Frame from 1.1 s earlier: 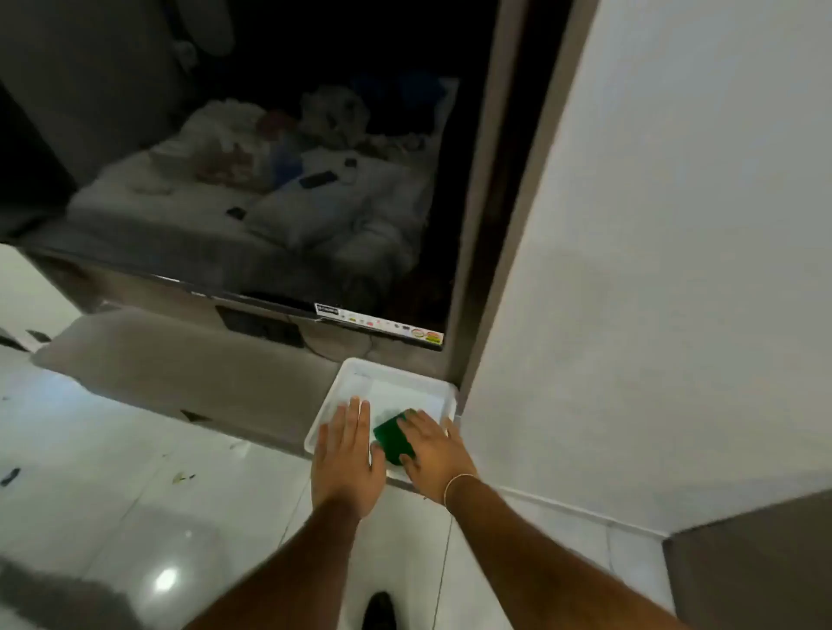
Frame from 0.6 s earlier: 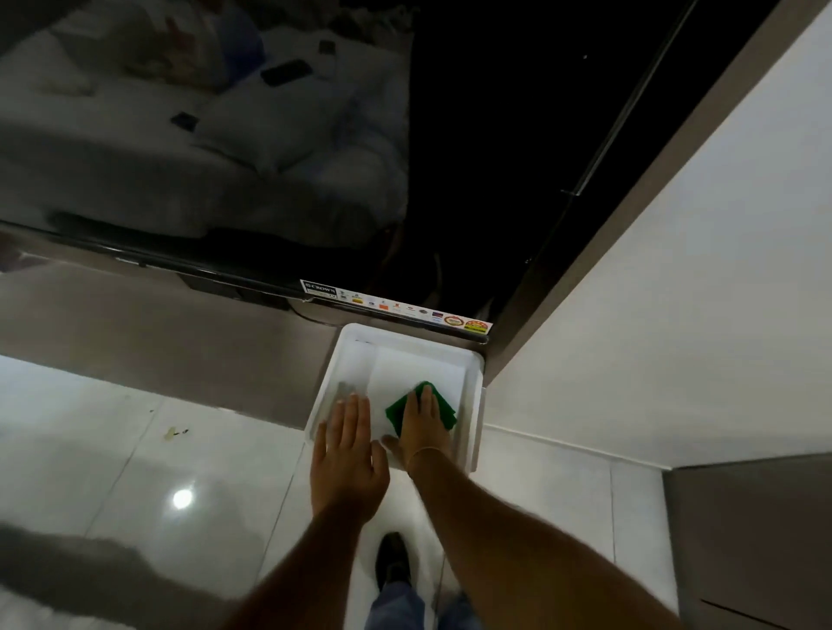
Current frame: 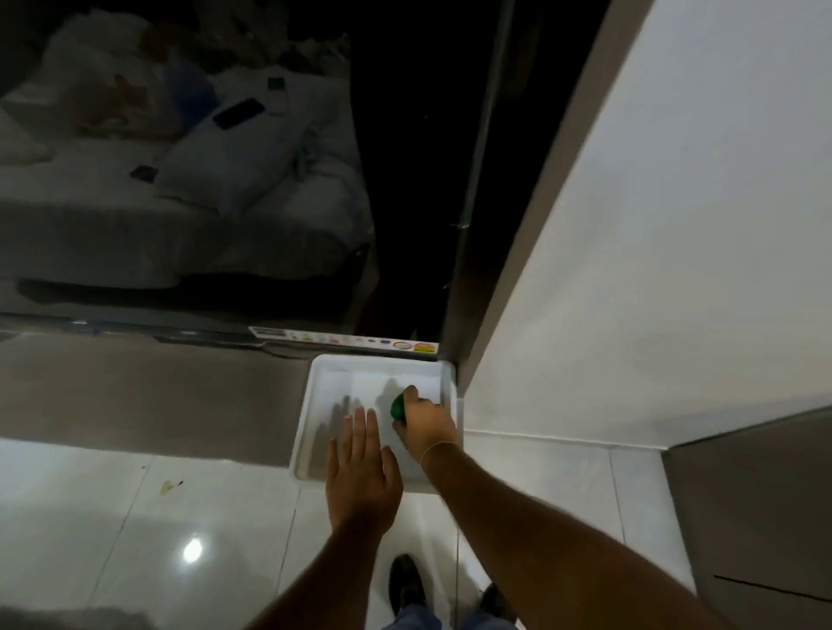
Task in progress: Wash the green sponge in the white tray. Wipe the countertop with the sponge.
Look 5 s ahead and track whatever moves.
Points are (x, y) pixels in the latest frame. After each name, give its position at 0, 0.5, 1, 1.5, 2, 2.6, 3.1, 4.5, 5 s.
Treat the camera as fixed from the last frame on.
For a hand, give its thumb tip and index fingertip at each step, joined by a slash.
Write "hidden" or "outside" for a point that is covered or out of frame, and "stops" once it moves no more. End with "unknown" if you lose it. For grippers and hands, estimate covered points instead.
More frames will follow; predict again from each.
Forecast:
green sponge: (402, 408) (633, 478) outside outside outside outside outside outside outside
left hand: (386, 447)/(370, 411) (610, 504)/(614, 449) outside outside outside outside outside outside outside
right hand: (396, 416)/(409, 392) (635, 469)/(636, 466) outside outside outside outside outside outside outside

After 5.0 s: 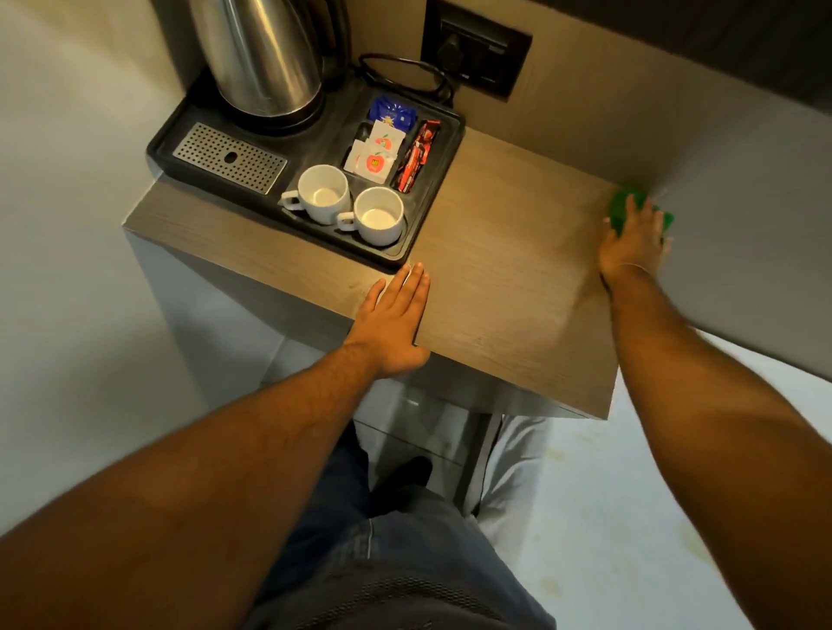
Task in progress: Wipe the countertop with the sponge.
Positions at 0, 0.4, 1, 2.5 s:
green sponge: (638, 213) (468, 276) (474, 280) (89, 438)
left hand: (423, 348)/(423, 273) (418, 329)/(423, 275) (418, 331)/(421, 272) (94, 486)/(44, 449)
right hand: (611, 225)/(636, 202) (465, 309)/(450, 261) (470, 310)/(458, 263) (102, 461)/(74, 416)

